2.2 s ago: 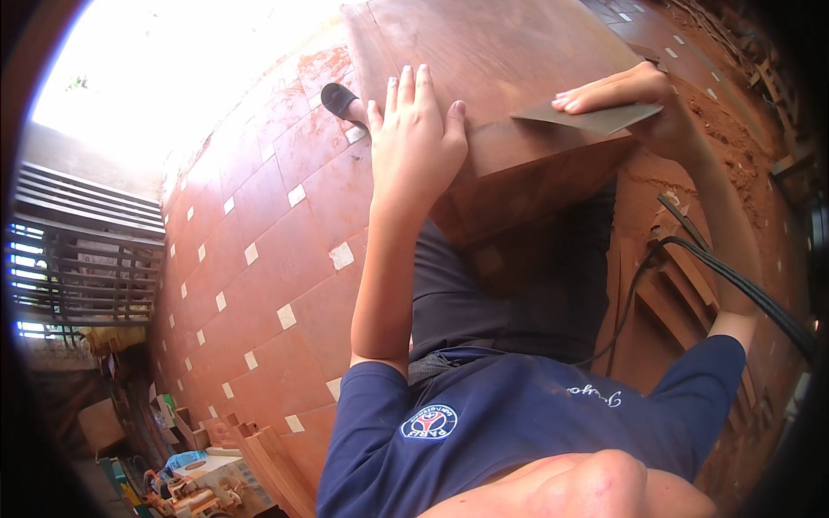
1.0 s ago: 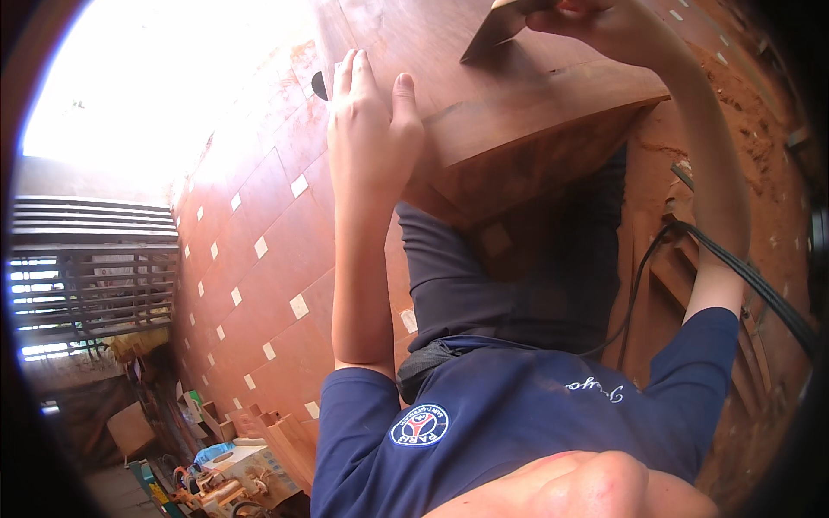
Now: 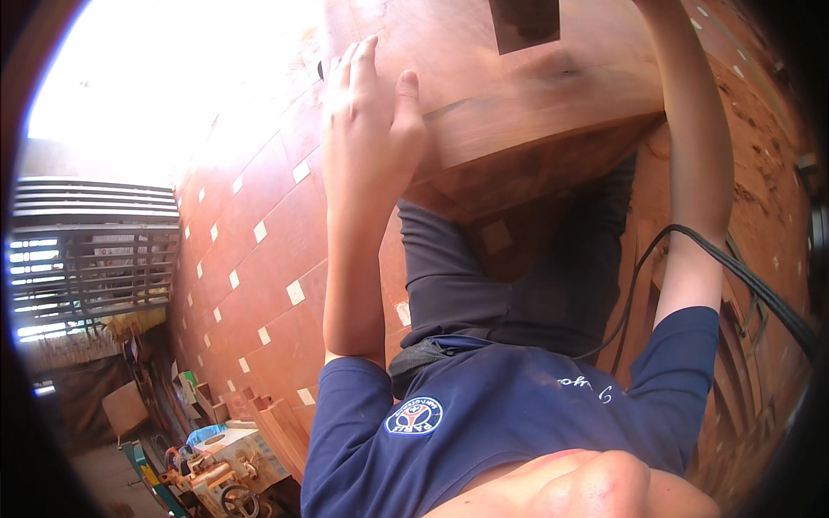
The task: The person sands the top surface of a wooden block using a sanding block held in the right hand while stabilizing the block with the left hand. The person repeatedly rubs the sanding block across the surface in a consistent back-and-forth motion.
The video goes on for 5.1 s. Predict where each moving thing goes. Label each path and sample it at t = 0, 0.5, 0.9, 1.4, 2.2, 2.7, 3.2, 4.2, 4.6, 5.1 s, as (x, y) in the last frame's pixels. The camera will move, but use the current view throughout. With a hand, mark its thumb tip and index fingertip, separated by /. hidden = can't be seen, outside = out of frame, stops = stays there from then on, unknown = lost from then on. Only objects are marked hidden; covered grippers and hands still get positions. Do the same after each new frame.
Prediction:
flat dark rectangular sanding plate: (525, 19) (539, 5) outside outside outside (505, 22) outside outside outside (623, 53)
left hand: (406, 77)/(366, 49) (412, 74)/(369, 39) (419, 73)/(373, 39) (414, 74)/(370, 41) (419, 69)/(377, 39) (422, 71)/(376, 40) (431, 72)/(379, 38) stops
right hand: outside outside outside outside outside (545, 21)/(494, 10) outside outside outside (631, 35)/(610, 26)

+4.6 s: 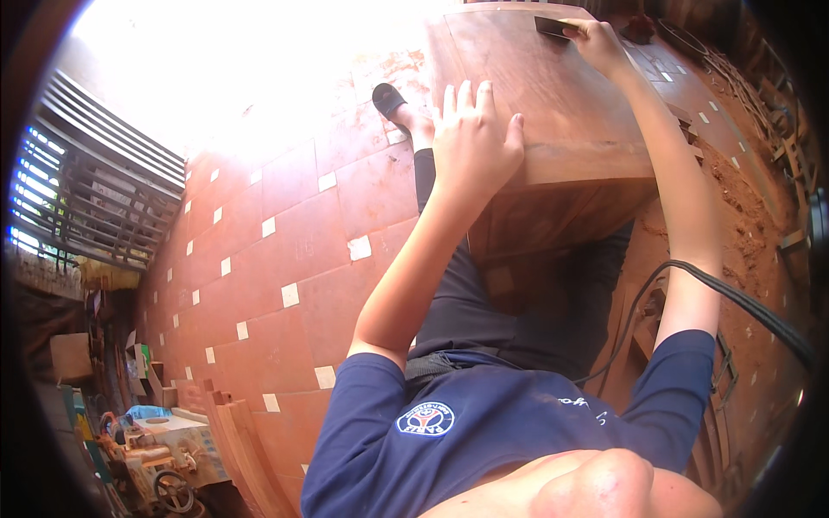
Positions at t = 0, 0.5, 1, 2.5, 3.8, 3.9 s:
flat dark rectangular sanding plate: (556, 27) (646, 136) (553, 26) (573, 124) (619, 150) (610, 134)
left hand: (514, 117)/(481, 83) (518, 120)/(485, 83) (518, 120)/(488, 102) (487, 123)/(472, 79) (408, 83)/(407, 59) (412, 82)/(412, 58)
right hand: (570, 29)/(560, 22) (654, 124)/(641, 117) (570, 28)/(557, 15) (600, 125)/(567, 109) (616, 155)/(599, 144) (622, 136)/(608, 127)

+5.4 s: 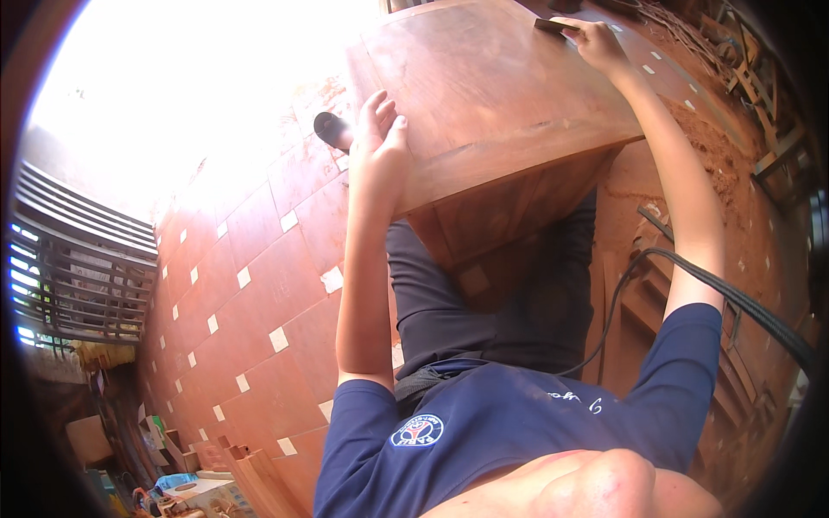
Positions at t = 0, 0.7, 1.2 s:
flat dark rectangular sanding plate: (554, 26) (635, 103) (466, 33)
left hand: (397, 121)/(383, 94) (414, 129)/(405, 103) (415, 130)/(401, 106)
right hand: (568, 29)/(547, 16) (620, 98)/(601, 84) (486, 31)/(451, 26)

